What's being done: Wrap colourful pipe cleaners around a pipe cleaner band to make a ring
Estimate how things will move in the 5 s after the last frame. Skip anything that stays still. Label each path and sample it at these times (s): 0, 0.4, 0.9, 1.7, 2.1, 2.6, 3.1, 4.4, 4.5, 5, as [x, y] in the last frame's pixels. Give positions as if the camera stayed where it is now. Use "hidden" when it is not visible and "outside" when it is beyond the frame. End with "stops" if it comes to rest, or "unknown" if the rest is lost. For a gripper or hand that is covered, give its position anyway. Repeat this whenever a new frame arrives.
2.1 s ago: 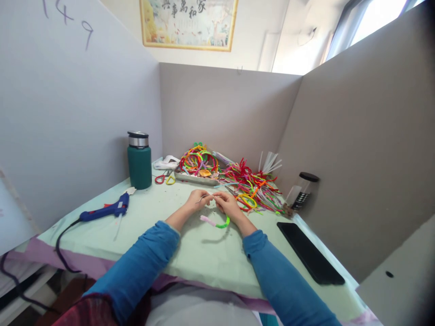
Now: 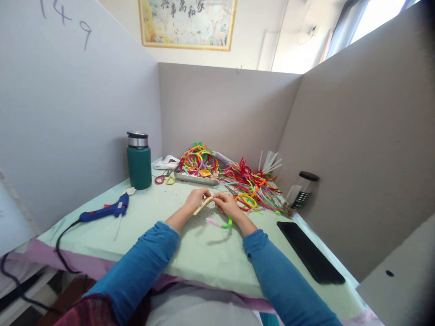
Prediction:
pale yellow pipe cleaner: [203, 206] [211, 185] [211, 184] [209, 183] [205, 188] [210, 193] [210, 194] [201, 209] stops

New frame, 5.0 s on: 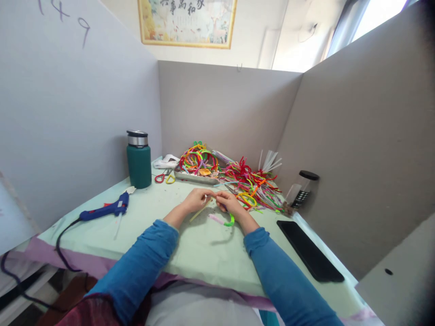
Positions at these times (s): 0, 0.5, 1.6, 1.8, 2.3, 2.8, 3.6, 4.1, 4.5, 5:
pale yellow pipe cleaner: [200, 210] [200, 211] [214, 184] [215, 182] [211, 180] [213, 182] stops

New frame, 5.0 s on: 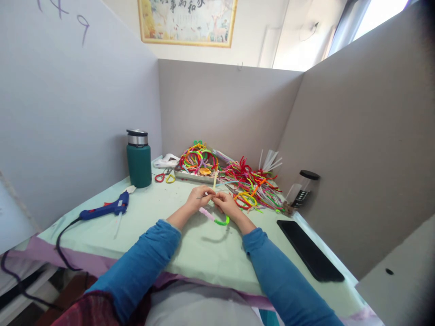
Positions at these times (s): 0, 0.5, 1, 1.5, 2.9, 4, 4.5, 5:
pale yellow pipe cleaner: [215, 181] [213, 195] [212, 197] [213, 191] [207, 214] [214, 184] stops

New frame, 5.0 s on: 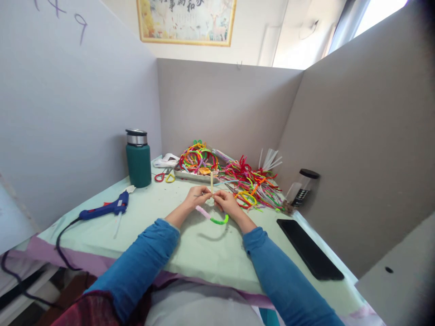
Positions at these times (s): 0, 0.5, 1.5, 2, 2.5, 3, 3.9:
pale yellow pipe cleaner: [211, 181] [212, 181] [211, 186] [212, 200] [212, 194] [213, 190] [205, 206]

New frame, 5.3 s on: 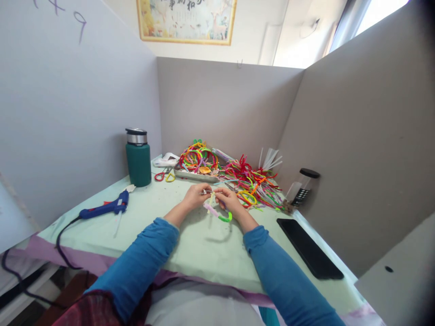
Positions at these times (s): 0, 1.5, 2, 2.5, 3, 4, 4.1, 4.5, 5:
pale yellow pipe cleaner: [211, 198] [209, 182] [207, 182] [211, 181] [211, 185] [213, 190] [213, 190] [206, 199] [210, 202]

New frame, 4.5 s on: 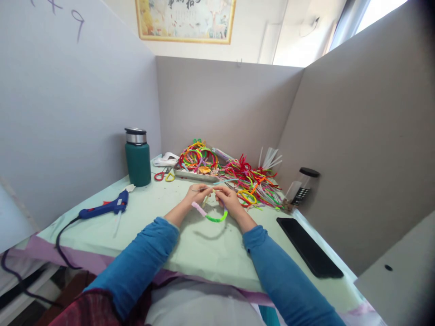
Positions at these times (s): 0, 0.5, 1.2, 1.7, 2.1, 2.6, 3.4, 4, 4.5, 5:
pale yellow pipe cleaner: [206, 198] [210, 201] [211, 200] [213, 194] [211, 186] [211, 182] [213, 182] [213, 182] [212, 182] [210, 185]

